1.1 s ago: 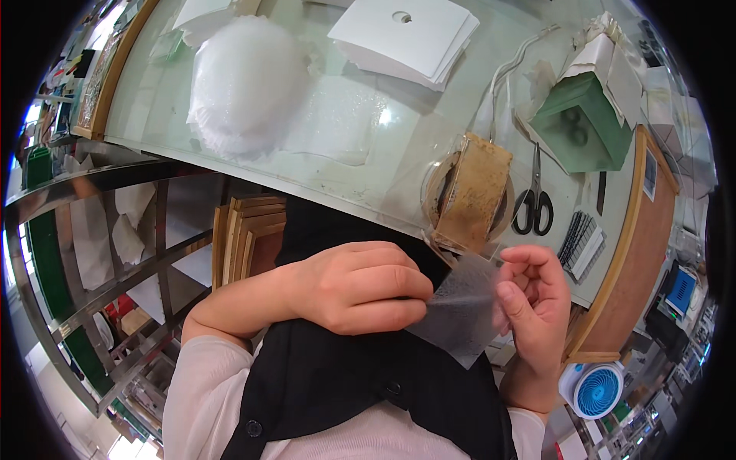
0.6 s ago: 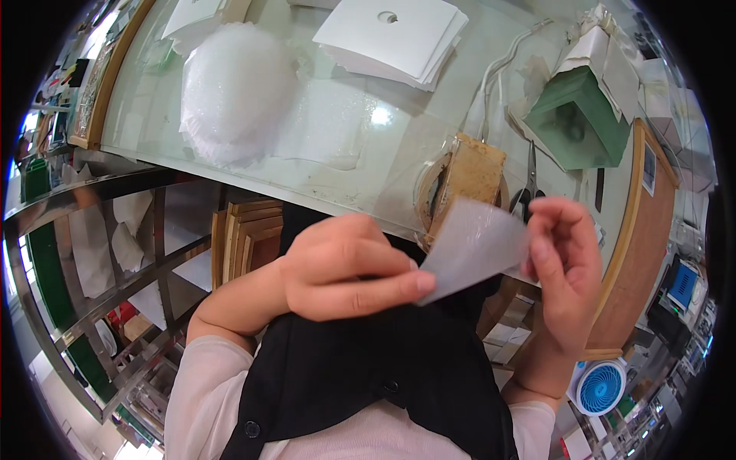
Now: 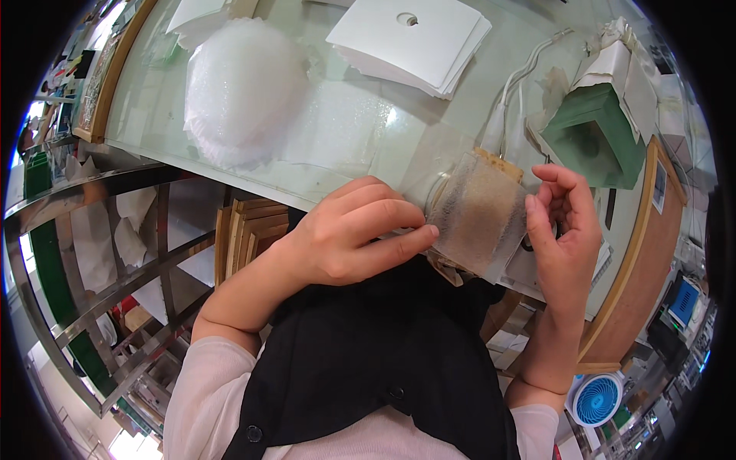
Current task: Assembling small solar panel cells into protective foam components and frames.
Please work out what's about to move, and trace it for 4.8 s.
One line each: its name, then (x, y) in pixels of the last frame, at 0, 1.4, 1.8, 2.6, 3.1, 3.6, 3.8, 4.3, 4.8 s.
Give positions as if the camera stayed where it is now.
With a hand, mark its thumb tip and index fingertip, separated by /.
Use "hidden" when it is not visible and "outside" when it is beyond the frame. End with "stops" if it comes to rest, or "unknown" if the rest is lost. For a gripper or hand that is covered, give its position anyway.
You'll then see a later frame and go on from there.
translucent square plastic sheet: (478, 216) (478, 220) (478, 226) (470, 225) (482, 253) (527, 250) (539, 225) (510, 225) (478, 254)
left hand: (408, 236)/(430, 229) (407, 240)/(429, 231) (405, 242)/(427, 234) (405, 242)/(423, 223) (413, 258)/(422, 216) (439, 346)/(458, 318) (429, 372)/(424, 361) (485, 302)/(488, 299) (439, 283)/(430, 223)
right hand: (532, 203)/(537, 175) (530, 205)/(534, 192) (517, 239)/(533, 193) (551, 273)/(568, 220) (537, 259)/(536, 232) (589, 267)/(594, 236) (603, 268)/(607, 236) (570, 258)/(574, 226) (551, 272)/(554, 241)

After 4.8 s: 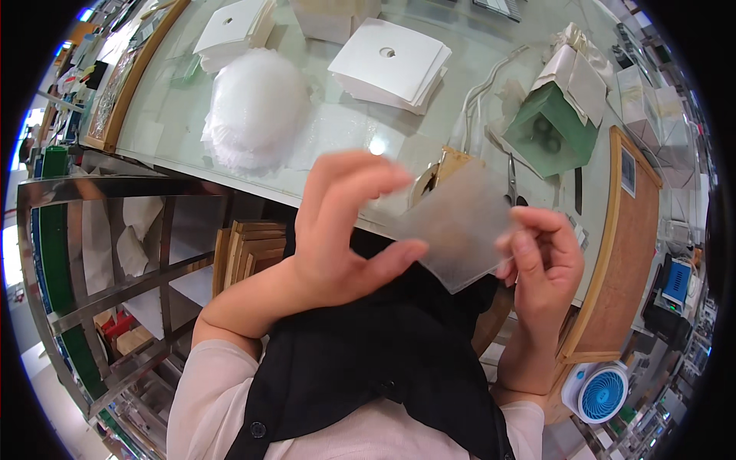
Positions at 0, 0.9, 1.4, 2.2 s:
translucent square plastic sheet: (457, 228) (441, 240) (421, 220) (399, 209)
black-handled scissors: (513, 191) (513, 191) (513, 191) (528, 211)
left hand: (424, 247)/(410, 183) (392, 248)/(398, 239) (379, 225)/(378, 219) (358, 219)/(357, 211)
right hand: (521, 234)/(520, 210) (535, 273)/(556, 221) (549, 278)/(584, 221) (524, 235)/(537, 212)

